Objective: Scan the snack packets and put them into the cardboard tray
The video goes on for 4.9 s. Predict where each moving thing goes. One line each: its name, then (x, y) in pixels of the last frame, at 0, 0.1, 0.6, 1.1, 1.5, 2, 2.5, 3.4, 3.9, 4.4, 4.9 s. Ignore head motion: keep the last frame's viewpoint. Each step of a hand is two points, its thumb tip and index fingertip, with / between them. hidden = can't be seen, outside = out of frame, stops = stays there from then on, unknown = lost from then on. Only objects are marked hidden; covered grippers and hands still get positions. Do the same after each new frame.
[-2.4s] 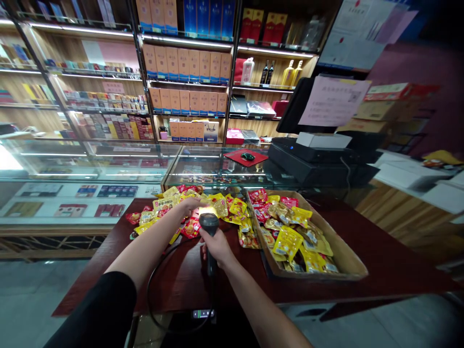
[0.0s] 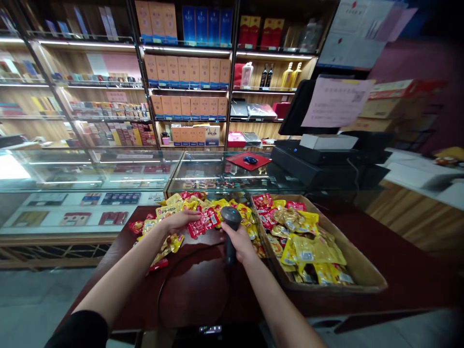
black handheld barcode scanner: (231, 229) (230, 227) (229, 228) (234, 226) (221, 238) (219, 242) (221, 241) (312, 224) (289, 220) (234, 229) (228, 227)
red snack packet: (204, 222) (204, 225) (212, 215) (212, 210) (216, 204) (214, 204) (236, 206) (308, 214) (298, 223) stops
bright yellow snack packet: hidden hidden hidden hidden hidden hidden hidden hidden hidden (220, 216) (214, 224)
left hand: (203, 218)/(204, 217) (204, 220)/(205, 218) (207, 206)/(206, 209) (215, 210)/(210, 209) (220, 205)/(214, 205) (216, 205)/(211, 203) unknown
right hand: (221, 223)/(224, 223) (220, 221)/(224, 221) (219, 223)/(225, 222) (222, 220)/(227, 219) (210, 231)/(214, 232) (207, 234)/(211, 236) (209, 233)/(212, 236) (304, 211)/(303, 213) (282, 206)/(281, 206) (227, 223)/(228, 222) (220, 221)/(220, 220)

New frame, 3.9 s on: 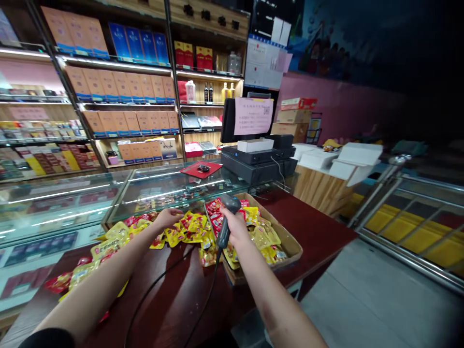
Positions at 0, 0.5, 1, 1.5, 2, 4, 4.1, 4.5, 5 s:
black handheld barcode scanner: (228, 219) (186, 243) (177, 244) (184, 237) (181, 233) (167, 259) (168, 257) (196, 225) (232, 211)
bright yellow snack packet: hidden (172, 233) (167, 243) (160, 244) (163, 240) hidden hidden (182, 212) (221, 214)
left hand: (186, 217)/(183, 215) (167, 247)/(167, 234) (172, 249)/(170, 241) (160, 250)/(159, 247) (164, 244)/(166, 242) unknown
right hand: (220, 208)/(222, 208) (177, 239)/(180, 237) (167, 240)/(169, 238) (172, 234)/(176, 233) (170, 232)/(173, 230) (150, 259)/(159, 255) (152, 257)/(160, 253) (185, 220)/(188, 218) (223, 203)/(225, 203)

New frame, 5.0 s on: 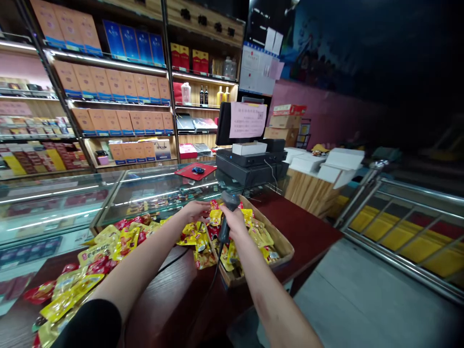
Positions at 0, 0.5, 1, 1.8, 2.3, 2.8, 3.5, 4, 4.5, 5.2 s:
black handheld barcode scanner: (228, 213) (184, 226) (159, 239) (181, 241) (176, 247) (180, 242) (161, 273) (163, 273) (197, 252) (240, 226)
pale gold snack packet: hidden hidden (136, 236) (154, 243) (162, 260) (161, 241) (163, 232) (163, 232) (161, 236) (198, 245)
left hand: (213, 209)/(211, 205) (160, 219)/(160, 215) (149, 243)/(148, 229) (147, 245)/(148, 241) (159, 248)/(156, 230) (160, 238)/(161, 237) (160, 230)/(160, 226) stops
right hand: (219, 205)/(221, 205) (173, 221)/(176, 221) (149, 235)/(152, 234) (172, 238)/(174, 235) (166, 247)/(166, 242) (171, 241)/(174, 234) (143, 274)/(153, 270) (145, 273)/(154, 270) unknown

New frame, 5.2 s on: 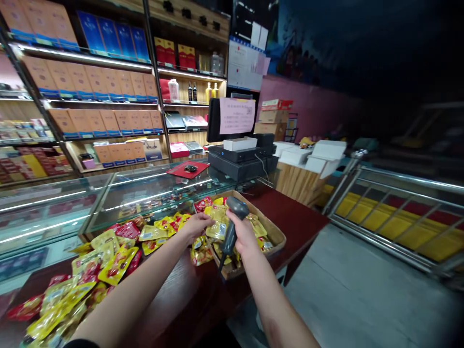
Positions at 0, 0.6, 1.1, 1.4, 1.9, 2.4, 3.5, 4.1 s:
black handheld barcode scanner: (233, 220) (211, 229) (176, 242) (178, 241) (170, 240) (177, 239) (175, 243) (164, 275)
pale gold snack packet: (194, 242) (230, 247) stops
pale gold snack packet: (152, 233) (152, 233) (150, 232) (153, 232) (144, 250) (151, 240) (152, 243) (156, 237)
right hand: (226, 211)/(227, 211) (202, 222)/(205, 220) (165, 237)/(167, 237) (167, 235)/(170, 235) (159, 238)/(160, 235) (167, 235)/(170, 230) (165, 241)/(168, 235) (144, 274)/(155, 269)

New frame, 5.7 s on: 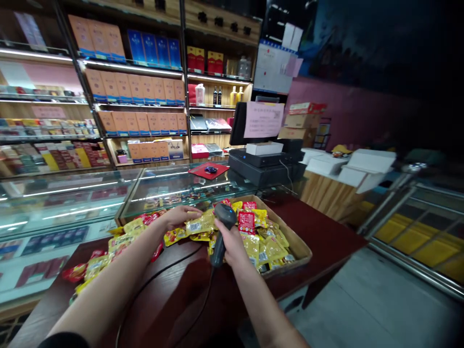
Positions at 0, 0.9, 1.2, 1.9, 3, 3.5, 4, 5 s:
black handheld barcode scanner: (223, 229) (205, 239) (187, 255) (190, 238) hidden hidden (189, 247) (285, 228)
pale gold snack packet: (201, 224) (269, 232) (269, 232) (269, 232) (269, 232) (269, 232) (269, 232) hidden
bright yellow snack packet: (145, 250) (145, 250) (142, 245) (162, 234) hidden (178, 214) (178, 214) (265, 219)
left hand: (203, 217)/(203, 215) (154, 248)/(150, 234) (150, 248)/(151, 238) (168, 235)/(166, 234) unknown
right hand: (215, 220)/(216, 218) (197, 230)/(197, 229) (179, 245)/(179, 247) (182, 231)/(183, 227) unknown

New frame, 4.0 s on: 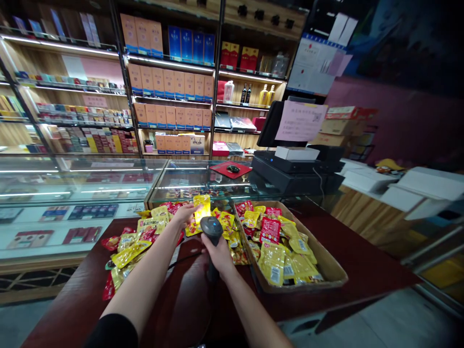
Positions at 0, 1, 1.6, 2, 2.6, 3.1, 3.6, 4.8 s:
black handheld barcode scanner: (212, 242) (321, 243) (219, 232) (188, 239) (211, 228) (209, 227) (210, 223) (199, 249)
bright yellow snack packet: (202, 208) (293, 229) (299, 249) stops
red snack packet: hidden (178, 238) (178, 238) (177, 237) (188, 226) (192, 226) (192, 225) (196, 211)
left hand: (204, 206)/(201, 207) (285, 225)/(280, 220) (188, 221)/(188, 217) (174, 244)/(175, 230) (185, 225)/(185, 227) (194, 230)/(186, 229) (194, 229)/(190, 226) (199, 215)/(192, 213)
right hand: (204, 235)/(207, 230) (319, 227)/(313, 227) (212, 222)/(211, 223) (183, 227)/(182, 230) (201, 221)/(204, 221) (200, 224)/(202, 223) (201, 221)/(203, 220) (187, 241)/(190, 243)

